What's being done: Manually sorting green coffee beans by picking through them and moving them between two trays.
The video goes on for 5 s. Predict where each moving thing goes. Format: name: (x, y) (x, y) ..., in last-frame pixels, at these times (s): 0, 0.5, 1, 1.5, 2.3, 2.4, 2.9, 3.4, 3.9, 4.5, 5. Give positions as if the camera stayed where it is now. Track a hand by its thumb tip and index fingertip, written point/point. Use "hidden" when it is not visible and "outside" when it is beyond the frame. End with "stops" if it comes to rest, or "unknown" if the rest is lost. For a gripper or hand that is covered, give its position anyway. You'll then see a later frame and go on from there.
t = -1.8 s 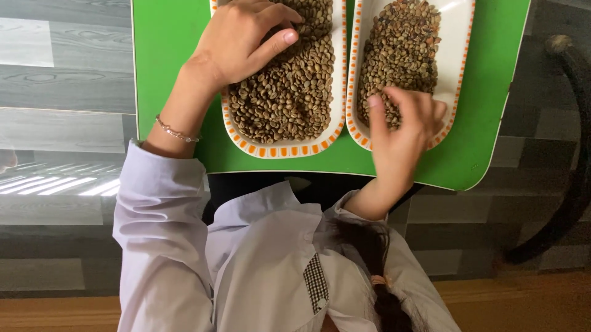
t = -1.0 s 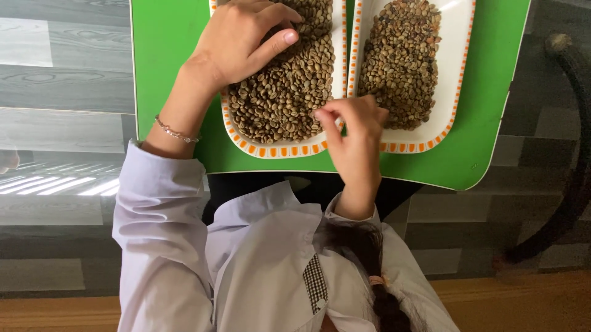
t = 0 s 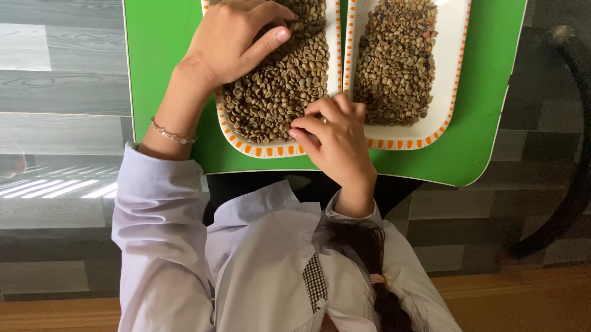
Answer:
green coffee bean: hidden (295, 124) (404, 94) (410, 91) hidden hidden hidden hidden hidden hidden hidden
left hand: (286, 30)/(284, 19) (287, 32)/(285, 19) (287, 33)/(284, 20) (287, 32)/(284, 21) (286, 33)/(284, 22) (288, 34)/(284, 21) (289, 35)/(285, 19) (289, 37)/(286, 20) (287, 36)/(284, 18) (272, 41)/(295, 8) (271, 49)/(295, 11)
right hand: (291, 130)/(293, 126) (292, 124)/(297, 125) (406, 95)/(409, 87) (405, 94)/(425, 85) (327, 120)/(328, 112) (290, 140)/(276, 137) (298, 147)/(287, 139) (296, 151)/(293, 143) (323, 126)/(320, 123) (294, 101)/(298, 79) (301, 98)/(294, 82)

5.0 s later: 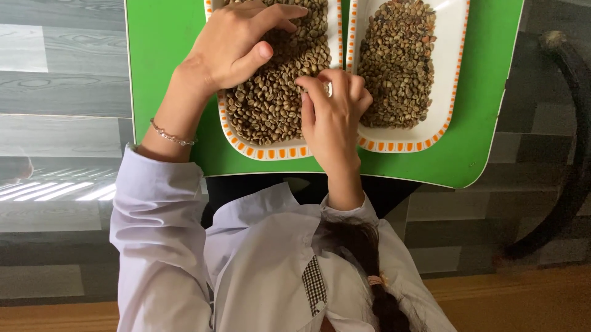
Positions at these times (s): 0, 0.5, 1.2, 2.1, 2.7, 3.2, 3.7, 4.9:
left hand: (277, 49)/(300, 12) (278, 50)/(299, 13) (250, 31)/(296, 2) (275, 38)/(299, 26) (277, 67)/(294, 57) (268, 57)/(287, 47) stops
right hand: (304, 98)/(298, 82) (296, 96)/(301, 91) (349, 106)/(363, 82) (279, 97)/(273, 82) (300, 118)/(300, 105) (292, 118)/(294, 119) (274, 124)/(272, 127) (269, 122)/(260, 118)

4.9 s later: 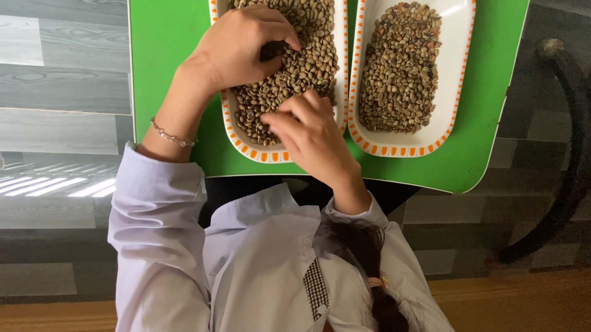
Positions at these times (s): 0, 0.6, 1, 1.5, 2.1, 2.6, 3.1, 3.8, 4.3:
green coffee bean: hidden hidden hidden hidden hidden (322, 85) (350, 86) hidden hidden
left hand: (273, 58)/(292, 48) (293, 62)/(291, 51) (297, 64)/(291, 53) (296, 55)/(292, 51) (298, 53)/(291, 48) (290, 77)/(297, 52) (298, 60)/(296, 49) (285, 67)/(299, 50) (287, 62)/(296, 52)
right hand: (273, 122)/(264, 118) (363, 104)/(372, 96) (393, 170)/(409, 183) (359, 227)/(367, 226) (468, 297)/(499, 266) (324, 92)/(323, 79) (345, 88)/(351, 82) (286, 87)/(291, 82) (398, 106)/(409, 91)

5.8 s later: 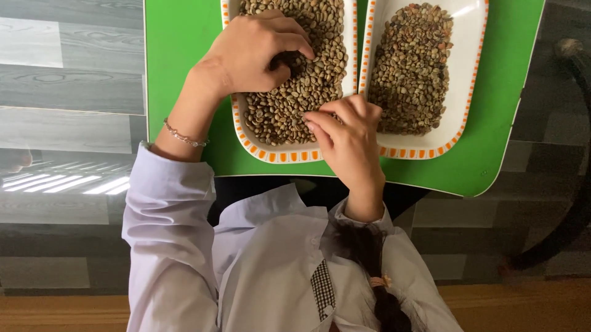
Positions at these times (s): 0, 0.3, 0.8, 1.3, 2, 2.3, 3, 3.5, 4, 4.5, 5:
green coffee bean: (305, 119) (311, 119) (409, 94) hidden hidden hidden hidden hidden hidden hidden hidden
left hand: (282, 66)/(306, 55) (280, 66)/(306, 55) (280, 66)/(306, 56) (279, 67)/(305, 55) (285, 61)/(306, 54) (286, 58)/(314, 27) (286, 57)/(309, 41) (285, 57)/(308, 42) (285, 58)/(307, 42) (288, 56)/(302, 56) (288, 57)/(300, 57)
right hand: (306, 125)/(306, 117) (310, 121)/(313, 120) (407, 102)/(410, 82) (334, 127)/(336, 119) (405, 105)/(415, 90) (316, 110)/(326, 93) (326, 105)/(327, 97) (336, 104)/(342, 88) (325, 97)/(329, 94) (324, 113)/(326, 99) (305, 108)/(306, 107)

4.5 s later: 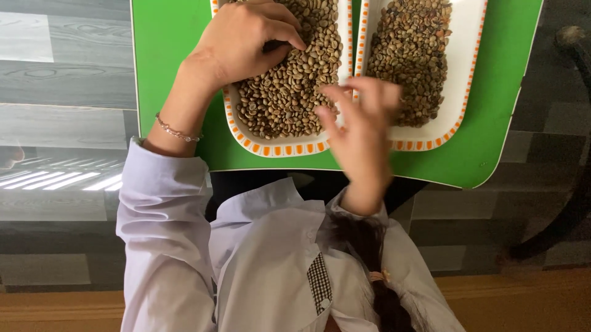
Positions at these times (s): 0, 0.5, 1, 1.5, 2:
right hand: (319, 106)/(321, 91) (300, 101)/(301, 100) (373, 94)/(379, 87) (241, 111)/(242, 108) (345, 95)/(348, 89)

